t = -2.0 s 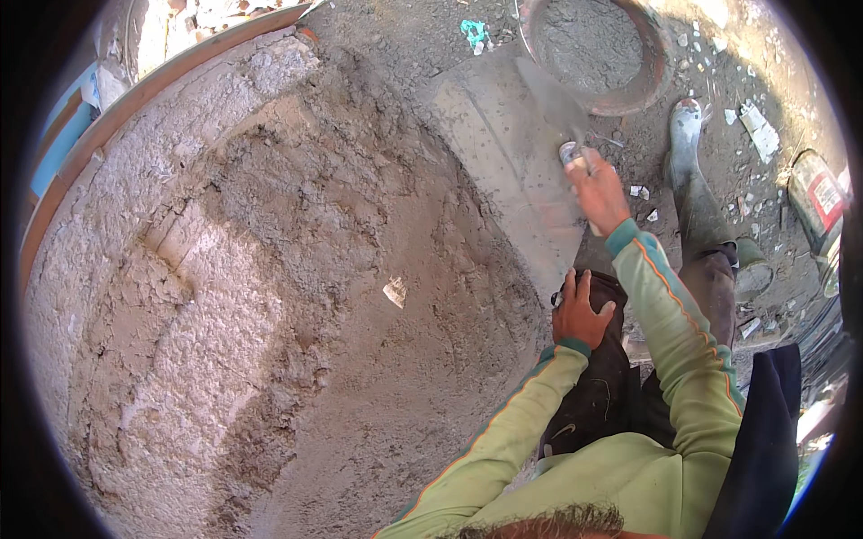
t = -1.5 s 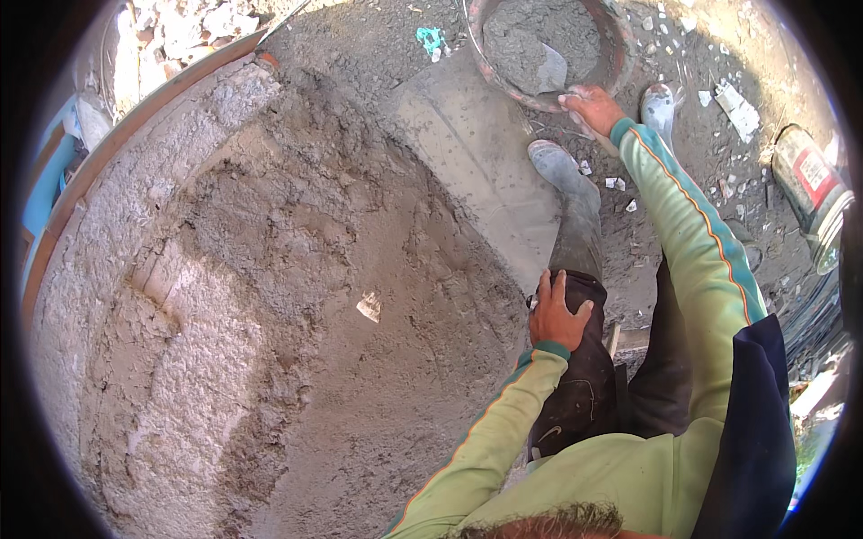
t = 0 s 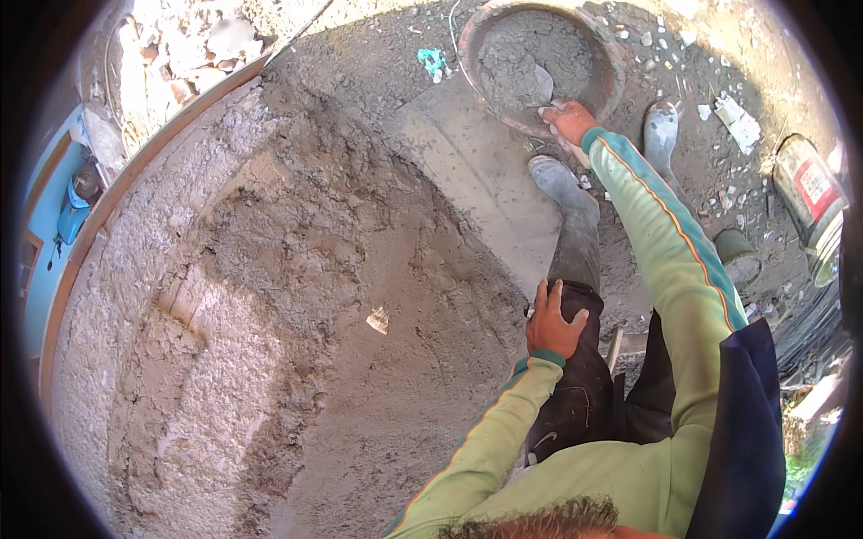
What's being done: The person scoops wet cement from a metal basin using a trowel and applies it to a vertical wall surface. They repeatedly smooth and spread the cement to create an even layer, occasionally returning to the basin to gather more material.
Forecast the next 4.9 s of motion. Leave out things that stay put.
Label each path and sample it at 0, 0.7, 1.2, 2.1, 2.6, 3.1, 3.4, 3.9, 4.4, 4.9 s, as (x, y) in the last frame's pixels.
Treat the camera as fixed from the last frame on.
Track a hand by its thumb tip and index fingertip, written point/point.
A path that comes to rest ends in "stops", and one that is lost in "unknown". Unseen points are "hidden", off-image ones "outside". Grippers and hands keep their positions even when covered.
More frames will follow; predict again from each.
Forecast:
wooden-handled steel trowel: (543, 94) (477, 31) (409, 158) (527, 93) (340, 80) (570, 146) (619, 139) (631, 82) (639, 78) (623, 77)
flat grey sheet: (475, 172) (475, 172) (475, 172) (475, 172) (475, 172) (475, 172) (475, 172) (511, 182) (502, 178) (456, 103)
left hand: (584, 312)/(558, 281) (554, 290)/(521, 257) (540, 282)/(507, 244) (570, 292)/(541, 254) (544, 281)/(524, 256) (571, 280)/(540, 269) (553, 192)/(531, 175) (467, 102)/(456, 84) (447, 95)/(434, 82) (406, 37)/(374, 22)
right hand: (545, 119)/(554, 117) (438, 75)/(447, 61) (414, 198)/(417, 197) (544, 129)/(540, 123) (340, 139)/(348, 125) (555, 211)/(558, 200) (607, 198)/(609, 188) (617, 144)/(617, 132) (621, 137)/(620, 123) (614, 132)/(609, 124)

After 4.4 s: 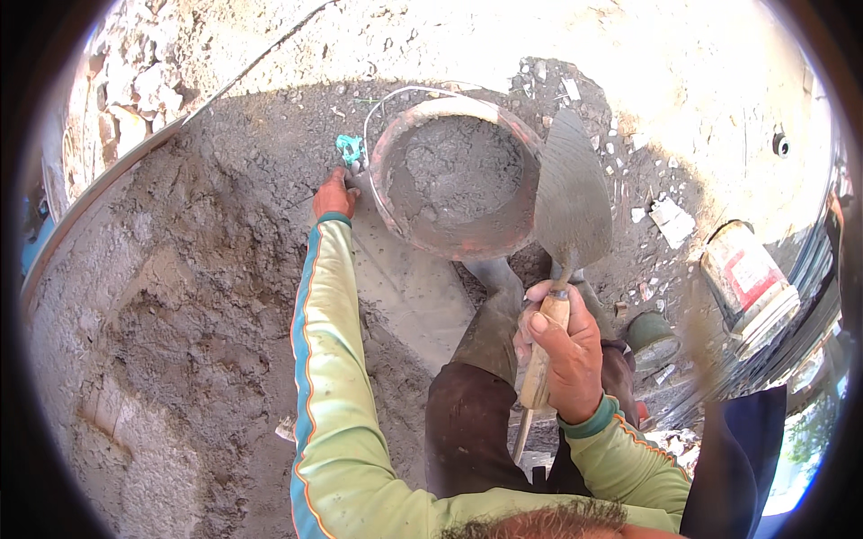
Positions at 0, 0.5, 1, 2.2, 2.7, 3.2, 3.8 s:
wooden-handled steel trowel: (572, 240) (553, 242) (507, 247) (460, 210) (474, 223) (324, 252) (502, 178)
flat grey sheet: (405, 283) (357, 210) (352, 233) stops
left hand: (354, 189)/(343, 172) (317, 123)/(286, 102) (459, 345)/(441, 332) (508, 428)/(468, 400) (498, 426)/(463, 395) (489, 423)/(457, 395) (497, 425)/(467, 395)
right hand: (535, 317)/(537, 293) (527, 314)/(524, 295) (499, 297)/(499, 289) (472, 208)/(482, 221) (482, 257)/(482, 251) (296, 312)/(314, 286) (490, 217)/(501, 206)

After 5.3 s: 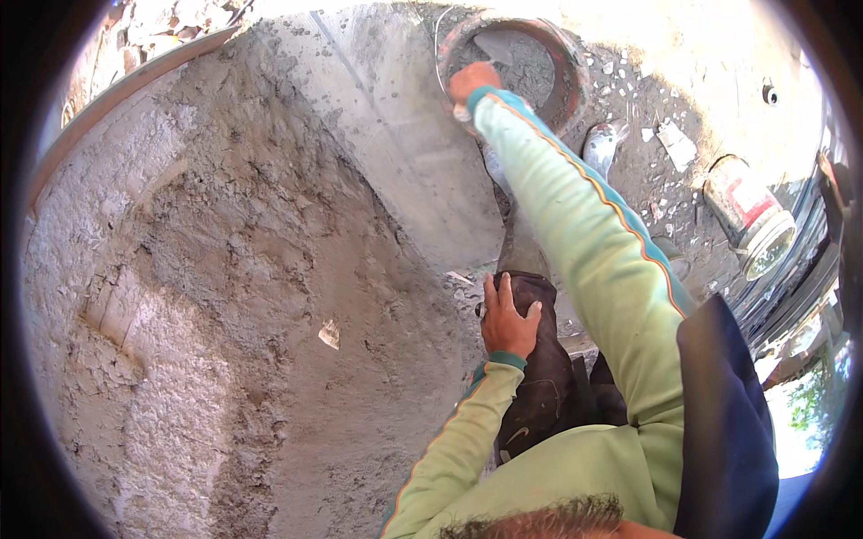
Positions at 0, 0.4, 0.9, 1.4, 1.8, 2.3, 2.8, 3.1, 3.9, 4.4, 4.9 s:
wooden-handled steel trowel: (491, 57) (554, 60) (572, 100) (525, 132) (561, 146) (350, 322) (266, 186) (313, 289) (323, 275) (326, 306) (432, 220)
reddish cement bucket with wire handle: (515, 71) (515, 71) (536, 97) (501, 95) stops
left hand: (536, 304)/(504, 274) (469, 200)/(434, 186) (477, 116)/(466, 103) (462, 141)/(438, 125) (556, 336)/(516, 300) (552, 320)/(511, 295) (550, 325)/(510, 304) (544, 339)/(529, 317) (546, 339)/(529, 316) (552, 341)/(541, 325) (553, 324)/(523, 305)
right hand: (468, 101)/(475, 89) (540, 105)/(543, 96) (558, 129)/(568, 134) (540, 149)/(543, 157) (564, 187)/(551, 181) (370, 357)/(376, 337) (281, 189)/(292, 215) (334, 287)/(351, 307) (340, 276)/(358, 293) (350, 317)/(368, 335) (466, 248)/(472, 242)

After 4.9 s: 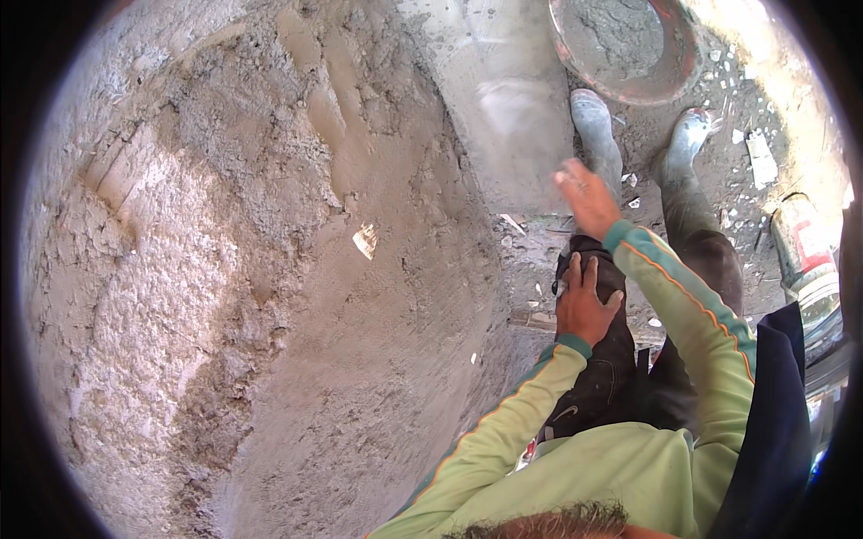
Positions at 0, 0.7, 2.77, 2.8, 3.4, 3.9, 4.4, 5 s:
wooden-handled steel trowel: (526, 135) (615, 63) (624, 65) (633, 67) (666, 101) (674, 97) (364, 74) (325, 60)
reddish cement bucket with wire handle: (624, 38) (624, 38) (616, 43) (617, 44) (674, 75) (626, 45) stops
left hand: (617, 295)/(593, 262) (619, 297)/(595, 258) (565, 43)/(538, 25) (563, 34)/(541, 17) (639, 101)/(625, 72) (612, 238)/(587, 193) (616, 289)/(581, 247) (617, 295)/(582, 253)
right hand: (556, 176)/(561, 175) (617, 89)/(617, 82) (641, 89)/(646, 86) (650, 99)/(655, 95) (665, 113)/(664, 131) (685, 120)/(672, 118) (378, 180)/(390, 156) (351, 60)/(356, 92)

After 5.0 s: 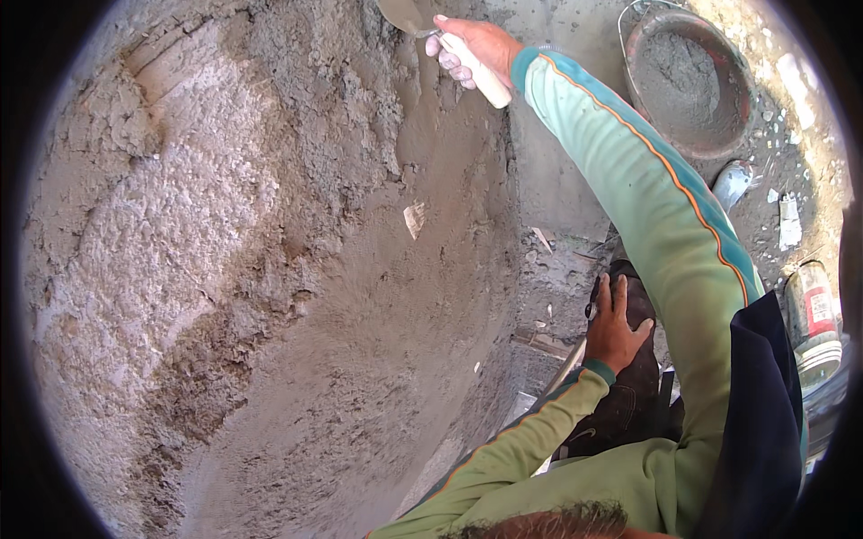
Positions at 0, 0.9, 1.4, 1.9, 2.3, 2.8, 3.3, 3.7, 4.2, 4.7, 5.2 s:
wooden-handled steel trowel: (415, 24) (471, 147) (478, 203) (697, 94) (755, 184) (779, 308) hidden (183, 152) (734, 275) (781, 396) hidden
reddish cement bucket with wire handle: (689, 84) (689, 84) (689, 84) (682, 85) (759, 167) (797, 253) (614, 212) (501, 231) (754, 317) (807, 263) (546, 264)
left hand: (645, 325)/(619, 277) (627, 321)/(624, 293) (628, 311)/(624, 293) (643, 105)/(639, 101) (713, 215)/(697, 142) (709, 335)/(704, 293) (584, 309)/(573, 300) (515, 327)/(502, 328) (637, 418)/(610, 350) (679, 385)/(659, 326) (534, 344)/(522, 327)
right hand: (443, 32)/(439, 65) (492, 159)/(496, 185) (521, 220)/(521, 236) (699, 140)/(706, 134) (758, 201)/(759, 203) (782, 346)/(775, 331) unknown

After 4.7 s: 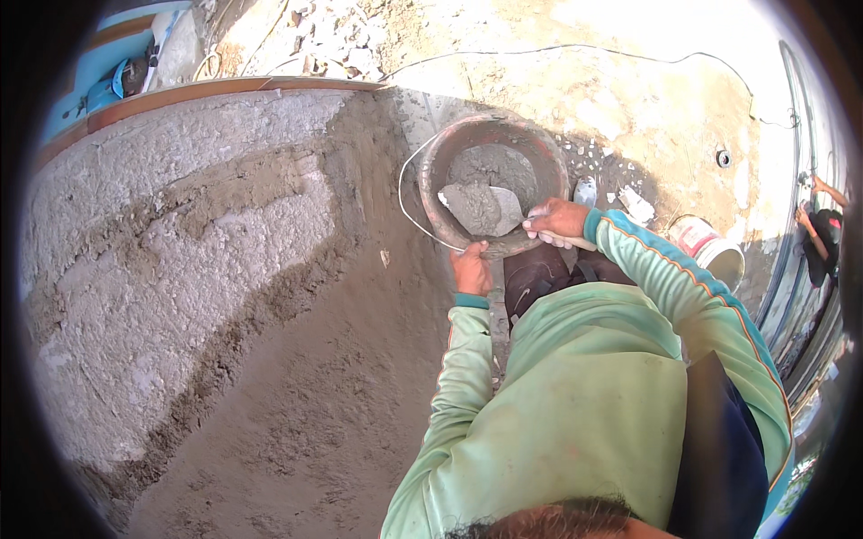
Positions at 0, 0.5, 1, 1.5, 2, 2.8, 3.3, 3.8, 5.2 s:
wooden-handled steel trowel: (507, 216) (468, 116) (436, 206) (526, 142) (515, 198) (329, 202) (507, 208) (504, 163) (459, 152)
reddish cement bucket with wire handle: (494, 185) (422, 239) (394, 232) (494, 207) (492, 180) (390, 259) (461, 175) (451, 181) (473, 223)
left hand: (481, 244)/(468, 234) (447, 293)/(440, 289) (430, 280)/(425, 279) (483, 252)/(441, 218) (484, 232)/(467, 217) (425, 305)/(419, 304) (477, 252)/(441, 216) (457, 245)/(448, 240) (502, 278)/(496, 276)
right hand: (528, 225)/(535, 235) (444, 132)/(454, 131) (449, 218)/(455, 208) (545, 170)/(557, 165) (539, 202)/(541, 219) (351, 228)/(358, 227) (519, 208)/(530, 209) (527, 176)/(526, 191) (464, 154)/(468, 162)

